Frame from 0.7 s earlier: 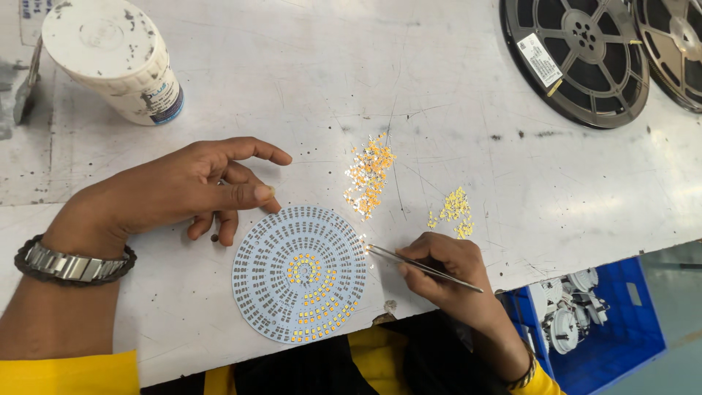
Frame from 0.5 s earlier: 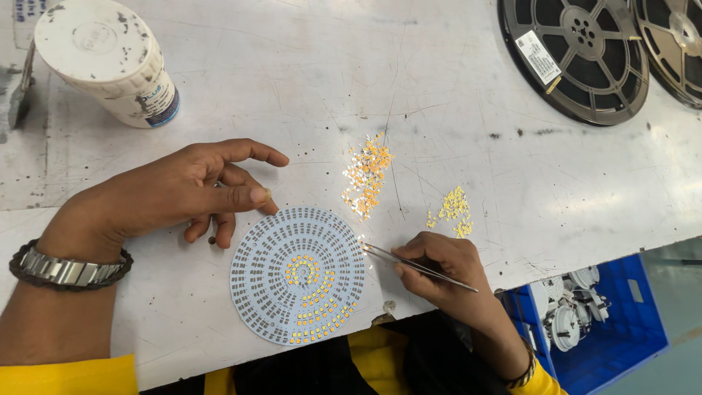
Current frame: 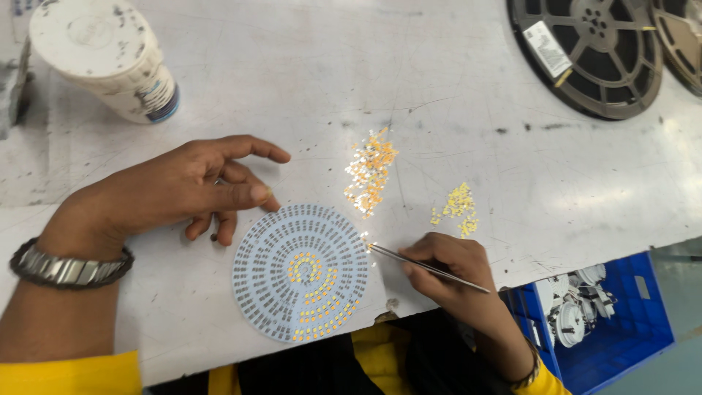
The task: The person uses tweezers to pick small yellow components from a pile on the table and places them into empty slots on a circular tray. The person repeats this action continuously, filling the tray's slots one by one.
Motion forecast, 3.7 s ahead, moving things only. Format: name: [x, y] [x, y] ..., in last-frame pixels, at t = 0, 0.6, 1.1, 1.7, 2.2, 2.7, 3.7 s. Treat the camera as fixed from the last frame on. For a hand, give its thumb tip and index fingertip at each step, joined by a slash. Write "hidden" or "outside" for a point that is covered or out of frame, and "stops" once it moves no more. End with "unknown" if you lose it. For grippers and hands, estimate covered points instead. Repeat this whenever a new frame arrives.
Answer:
metal tweezers: [430, 269] [405, 333] [434, 281] [425, 277] [426, 276] [431, 282] [434, 297]
small yellow LED chip: [370, 246] [347, 294] hidden hidden hidden hidden hidden
small yellow LED chip: hidden hidden hidden [372, 243] [372, 243] [372, 249] [370, 272]
right hand: [407, 269]/[410, 260] [376, 323]/[388, 313] [407, 277]/[413, 270] [401, 271]/[408, 259] [403, 269]/[410, 258] [404, 278]/[408, 269] [405, 293]/[413, 284]

